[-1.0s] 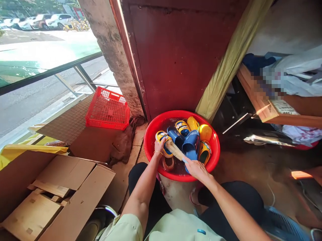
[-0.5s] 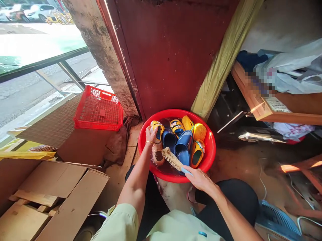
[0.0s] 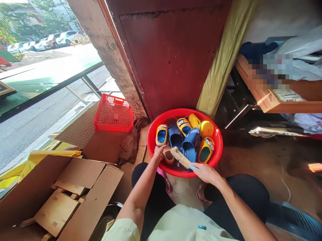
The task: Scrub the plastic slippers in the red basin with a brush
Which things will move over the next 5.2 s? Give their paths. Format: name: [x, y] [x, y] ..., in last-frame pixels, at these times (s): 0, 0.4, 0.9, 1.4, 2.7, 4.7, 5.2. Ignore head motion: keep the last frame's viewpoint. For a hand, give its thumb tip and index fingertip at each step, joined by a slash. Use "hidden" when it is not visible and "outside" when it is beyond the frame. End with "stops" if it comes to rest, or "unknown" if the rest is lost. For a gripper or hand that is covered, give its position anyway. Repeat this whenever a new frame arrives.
scrub brush with blue handle: [182, 159] [186, 156] [186, 147] [188, 153] [178, 157] [172, 149] [191, 145]
beige slipper: [166, 158] [171, 164] hidden hidden [157, 130] [167, 144] [167, 144]
dark blue slide slipper: [175, 137] [175, 137] [175, 137] [175, 137] [175, 137] [166, 133] [159, 126]
right hand: [194, 169]/[189, 166] [195, 168]/[191, 163] [195, 162]/[191, 157] [197, 168]/[194, 161] [190, 172]/[185, 163] [179, 162]/[176, 156] [199, 161]/[196, 155]

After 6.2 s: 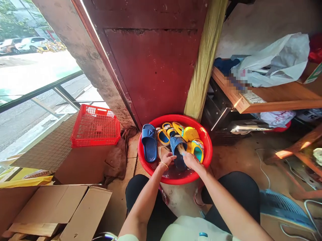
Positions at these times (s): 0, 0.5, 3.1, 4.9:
scrub brush with blue handle: [182, 150] [182, 149] [174, 136] [192, 144]
dark blue slide slipper: [178, 149] [178, 147] [151, 133] [168, 136]
yellow cartoon slipper with teal insole: [198, 151] [198, 151] [198, 151] [185, 164]
left hand: [178, 156]/[174, 156] [174, 156]/[174, 149] [160, 146]/[152, 134] [185, 161]/[177, 155]
right hand: [185, 157]/[182, 154] [186, 157]/[183, 153] [180, 145]/[178, 145] [199, 160]/[196, 154]

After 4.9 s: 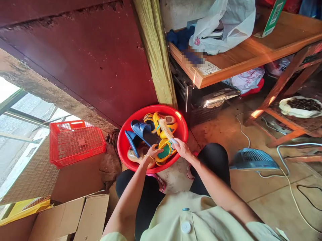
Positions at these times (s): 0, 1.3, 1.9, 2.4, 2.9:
scrub brush with blue handle: [167, 131] [153, 145] stops
left hand: [164, 148]/[158, 145] [142, 143]/[140, 141] [136, 145]/[137, 143] [142, 149]/[143, 146] [147, 148]/[145, 142]
right hand: [175, 144]/[173, 139] [162, 157]/[159, 153] unknown

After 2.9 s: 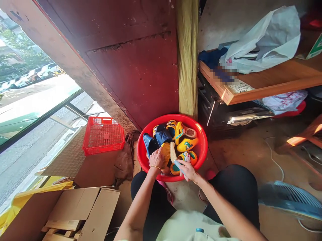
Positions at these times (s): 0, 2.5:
scrub brush with blue handle: [174, 154] [161, 139]
yellow slipper with dark insole: [165, 154] [154, 148]
left hand: [164, 154]/[163, 149] [150, 147]/[156, 146]
right hand: [179, 165]/[176, 161] [169, 153]/[165, 148]

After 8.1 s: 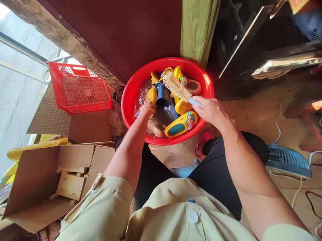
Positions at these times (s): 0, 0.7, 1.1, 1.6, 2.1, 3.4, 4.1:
scrub brush with blue handle: [179, 89] [180, 90] [180, 102] [175, 100] [171, 111] [167, 99] [177, 87]
yellow slipper with dark insole: [151, 98] [138, 96] stops
yellow cartoon slipper with teal insole: [181, 125] [182, 124] [179, 124] [166, 109] [168, 116] [170, 107] [166, 106]
left hand: [156, 110]/[149, 98] [180, 130]/[176, 119] [172, 122]/[172, 122] [155, 110]/[157, 106] [165, 119]/[162, 117] [169, 111]/[165, 103] [159, 101]/[162, 101]
right hand: [195, 106]/[191, 100] [193, 110]/[191, 102] [190, 113]/[189, 108] [186, 125]/[184, 114] [179, 129]/[177, 119] [184, 117]/[180, 108] [186, 109]/[183, 99]

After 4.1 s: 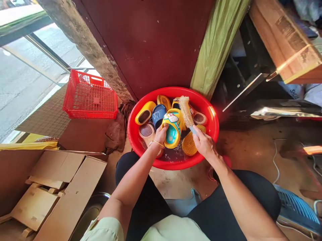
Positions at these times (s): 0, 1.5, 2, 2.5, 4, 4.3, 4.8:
scrub brush with blue handle: [187, 114] [176, 115] [182, 114] [200, 108] [178, 121] [171, 126] [176, 121]
yellow cartoon slipper with teal insole: [173, 128] hidden [167, 125] hidden [151, 116] stops
yellow slipper with textured sole: [192, 142] [192, 142] [192, 142] [192, 142] [174, 126] [170, 127] [162, 125]
right hand: [194, 135]/[192, 125] [187, 140]/[184, 128] [192, 136]/[190, 125] [208, 130]/[208, 122] [192, 141]/[190, 131] [184, 147]/[181, 135] [182, 144]/[183, 133]

